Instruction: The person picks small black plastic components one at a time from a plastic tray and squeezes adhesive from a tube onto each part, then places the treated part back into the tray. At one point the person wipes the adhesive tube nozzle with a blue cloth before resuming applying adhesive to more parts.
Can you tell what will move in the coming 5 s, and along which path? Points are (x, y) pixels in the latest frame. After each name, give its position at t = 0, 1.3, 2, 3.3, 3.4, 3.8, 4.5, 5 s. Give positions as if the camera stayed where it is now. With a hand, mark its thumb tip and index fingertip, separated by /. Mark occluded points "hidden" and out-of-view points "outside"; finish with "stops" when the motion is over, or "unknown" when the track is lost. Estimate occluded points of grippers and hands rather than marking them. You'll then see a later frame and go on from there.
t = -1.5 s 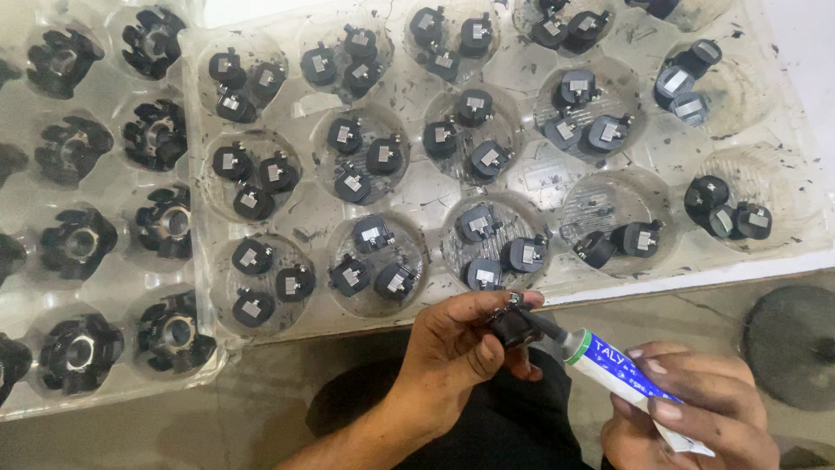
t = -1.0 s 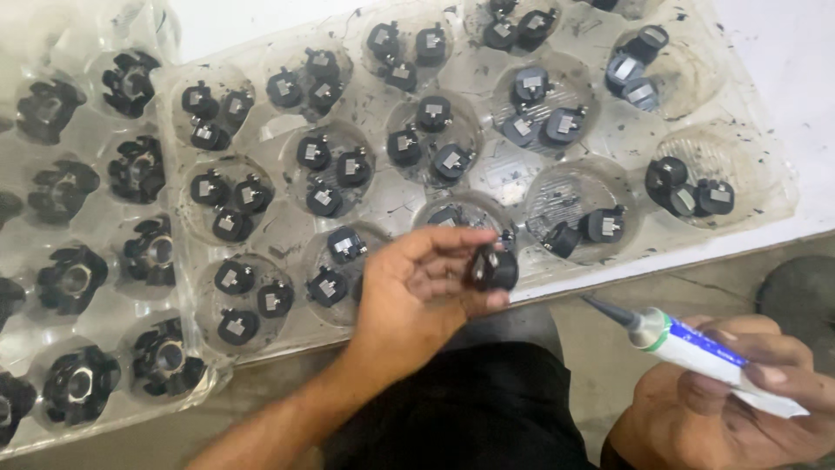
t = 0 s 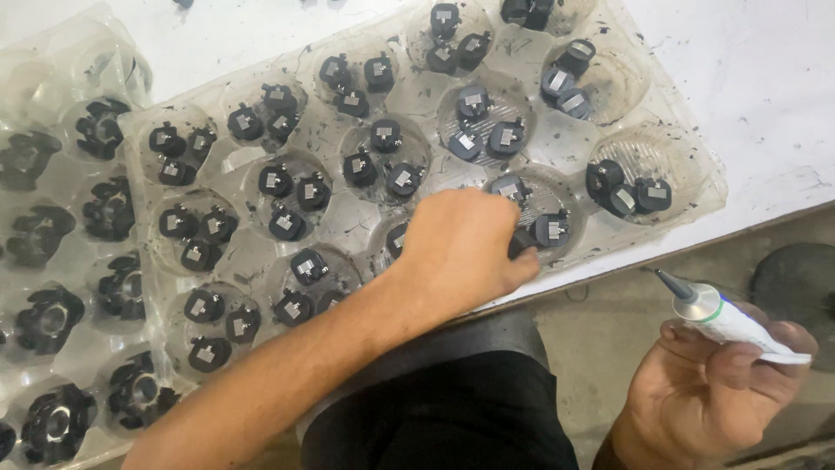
blue and white adhesive tube: (731, 322) (567, 378) (575, 379) (573, 376) (590, 370) (753, 355) (788, 360) (791, 354)
small black plastic component: (521, 243) (450, 312) (453, 308) (463, 332) (465, 322) (508, 234) (505, 241) (505, 241)
small black plastic component: (604, 179) (604, 179) (604, 179) (604, 179) (604, 179) (604, 179) (603, 185) (626, 162)
left hand: (537, 257)/(497, 243) (457, 336)/(438, 284) (456, 333)/(443, 281) (436, 345)/(476, 312) (465, 337)/(469, 290) (528, 252)/(496, 219) (607, 171)/(617, 144) (618, 187)/(632, 152)
right hand: (737, 349)/(752, 333) (552, 400)/(580, 395) (569, 400)/(604, 398) (551, 385)/(593, 389) (587, 359)/(641, 371) (765, 384)/(807, 379) (814, 377)/outside (786, 372)/(833, 363)

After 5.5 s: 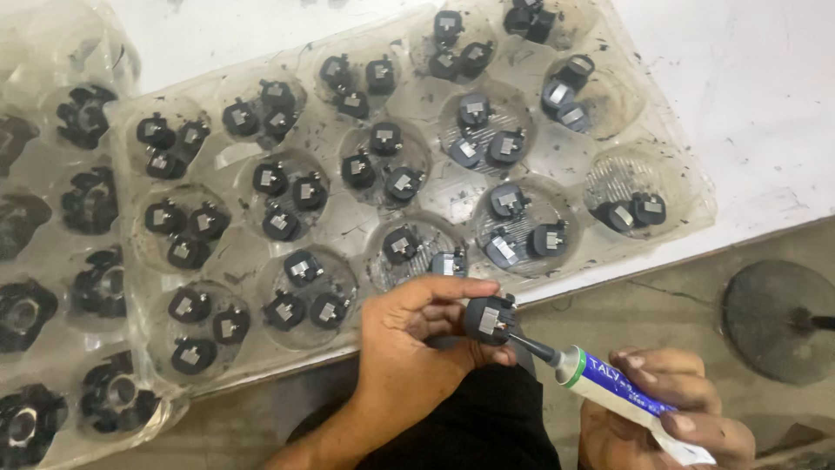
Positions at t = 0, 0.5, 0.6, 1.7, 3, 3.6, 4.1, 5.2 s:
blue and white adhesive tube: (618, 393) (591, 397) (586, 396) (588, 394) (688, 398) (771, 386) (795, 393) (586, 400)
small black plastic component: (488, 320) (468, 320) (468, 321) (471, 328) (497, 299) hidden hidden (605, 174)
small black plastic component: (618, 215) (618, 215) (618, 215) (618, 215) (618, 215) (618, 215) hidden (457, 331)
left hand: (501, 340)/(492, 285) (473, 340)/(468, 284) (472, 344)/(470, 287) (481, 350)/(476, 296) (506, 329)/(505, 269) (627, 151)/(626, 153) (630, 220)/(634, 179) (463, 356)/(457, 296)
right hand: (629, 413)/(668, 410) (585, 386)/(636, 414) (568, 415)/(608, 414) (587, 382)/(633, 404) (711, 387)/(743, 397) (777, 398)/outside (805, 406)/outside (572, 384)/(630, 407)

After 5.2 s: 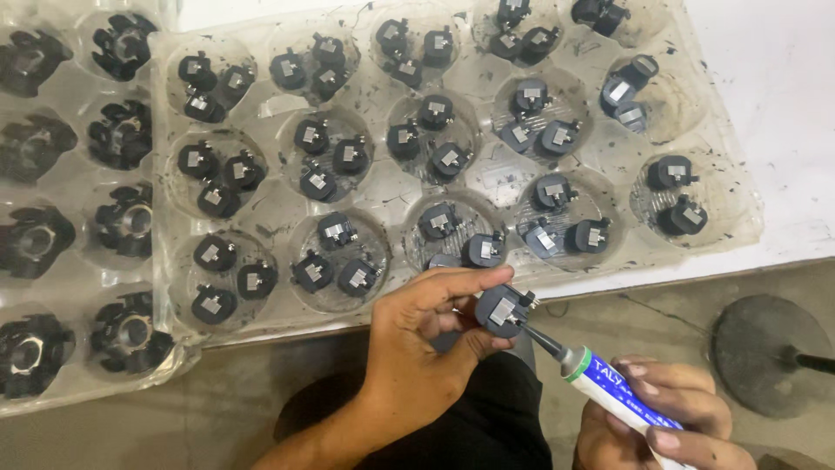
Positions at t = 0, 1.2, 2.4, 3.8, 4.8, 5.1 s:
blue and white adhesive tube: (618, 397) (612, 391) (719, 414) outside (607, 407) (579, 400)
small black plastic component: (501, 311) (498, 314) (533, 319) hidden (649, 207) (649, 207)
small black plastic component: (688, 217) (688, 217) (688, 217) (744, 222) (470, 329) (459, 321)
left hand: (502, 337)/(509, 276) (504, 343)/(503, 283) (539, 348)/(537, 280) (724, 236)/(751, 203) (481, 355)/(474, 300) (460, 342)/(455, 288)
right hand: (603, 380)/(666, 408) (604, 373)/(666, 403) (734, 407)/(763, 420) outside (599, 408)/(657, 423) (605, 428)/(605, 418)

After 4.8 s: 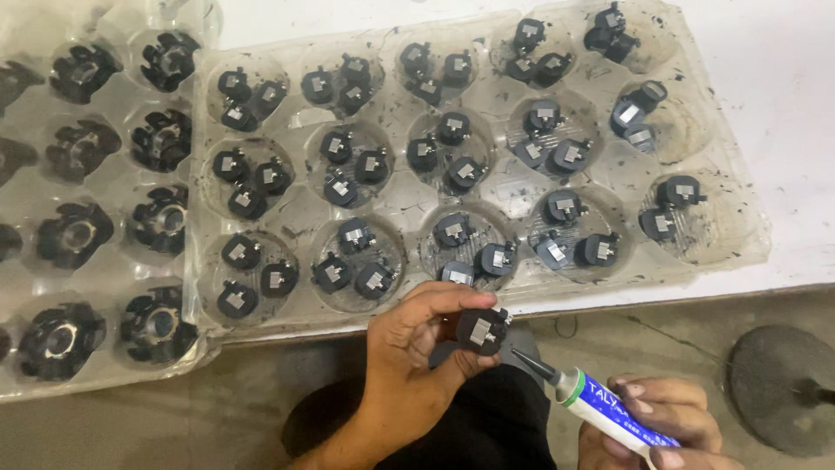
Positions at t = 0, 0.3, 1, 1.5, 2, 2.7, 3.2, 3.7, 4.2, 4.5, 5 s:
blue and white adhesive tube: (613, 415) (586, 408) (582, 407) (572, 403) (584, 391) (589, 386) (825, 463) (815, 441) (760, 432) (781, 414) (642, 400)
small black plastic component: (481, 330) (468, 323) (458, 319) (467, 322) (475, 335) (477, 332) (693, 236) stops
small black plastic component: (648, 95) (648, 95) (648, 95) (648, 95) (648, 95) (648, 95) (648, 95) (648, 95) (693, 123) (733, 148) (480, 315)
left hand: (491, 356)/(486, 302) (471, 343)/(468, 290) (468, 345)/(461, 285) (477, 347)/(470, 290) (466, 354)/(484, 312) (466, 350)/(492, 311) (681, 257)/(700, 214) (729, 237)/(730, 182) (661, 77)/(670, 66) (710, 171)/(719, 134) (490, 345)/(465, 293)
right hand: (606, 416)/(663, 432) (611, 436)/(612, 426) (602, 418)/(622, 396) (579, 423)/(598, 392) (567, 397)/(608, 412) (580, 393)/(624, 399) outside (794, 446)/(829, 441) (781, 425)/(800, 433) (781, 413)/(809, 426) (627, 422)/(680, 428)

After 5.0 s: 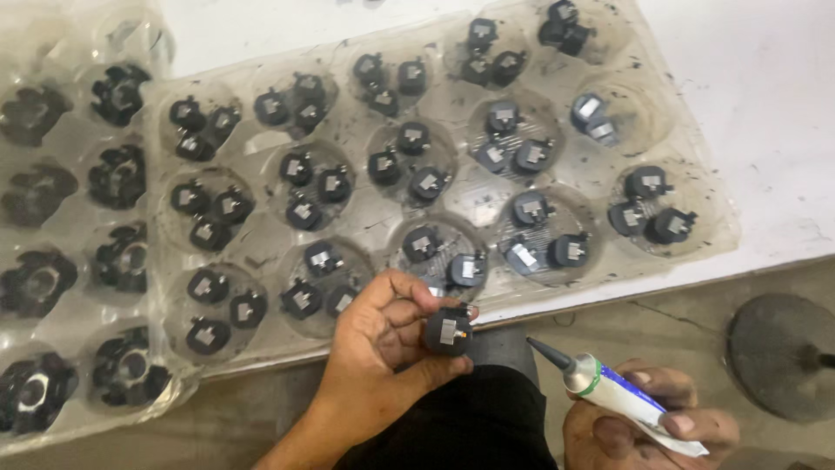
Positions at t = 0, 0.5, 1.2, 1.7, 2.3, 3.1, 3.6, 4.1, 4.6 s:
blue and white adhesive tube: (624, 398) (552, 406) (528, 405) (533, 404) (517, 391) (515, 397) (655, 404) (686, 402) (681, 391)
small black plastic component: (447, 332) (392, 351) (381, 348) (379, 344) (405, 359) (395, 363) (438, 263) (657, 116) (644, 127)
left hand: (458, 363)/(429, 312) (403, 370)/(385, 318) (394, 374)/(374, 315) (393, 373)/(372, 312) (403, 388)/(407, 328) (356, 379)/(414, 338) (446, 302)/(434, 242) (636, 126)/(641, 95) (611, 105)/(621, 98)
right hand: (610, 422)/(663, 424) (535, 404)/(565, 388) (537, 424)/(553, 399) (540, 417)/(562, 395) (527, 422)/(544, 411) (513, 413)/(527, 409) (647, 387)/(703, 409) (695, 404)/(740, 435) (689, 393)/(738, 426)

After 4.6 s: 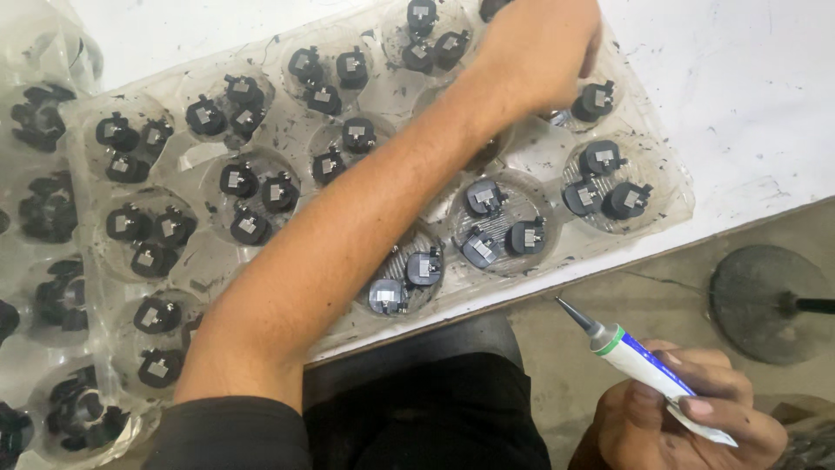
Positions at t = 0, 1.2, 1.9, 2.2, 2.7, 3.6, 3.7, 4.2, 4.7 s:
blue and white adhesive tube: (647, 371) (552, 391) (483, 433) (482, 428) (471, 424) (455, 427) (452, 420) (463, 415) (596, 398)
small black plastic component: hidden (394, 343) (349, 388) (343, 390) (352, 379) (371, 385) (376, 390) (367, 388) (392, 348)
left hand: (559, 81)/(569, 72) (407, 372)/(389, 320) (363, 412)/(324, 372) (350, 409)/(314, 363) (360, 409)/(333, 351) (364, 417)/(368, 358) (368, 418)/(378, 357) (344, 419)/(374, 361) (391, 384)/(377, 317)
right hand: (654, 373)/(703, 402) (557, 386)/(616, 405) (468, 425)/(513, 443) (472, 414)/(517, 440) (461, 427)/(495, 450) (432, 415)/(463, 418) (444, 410)/(479, 425) (453, 407)/(490, 427) (586, 377)/(627, 395)

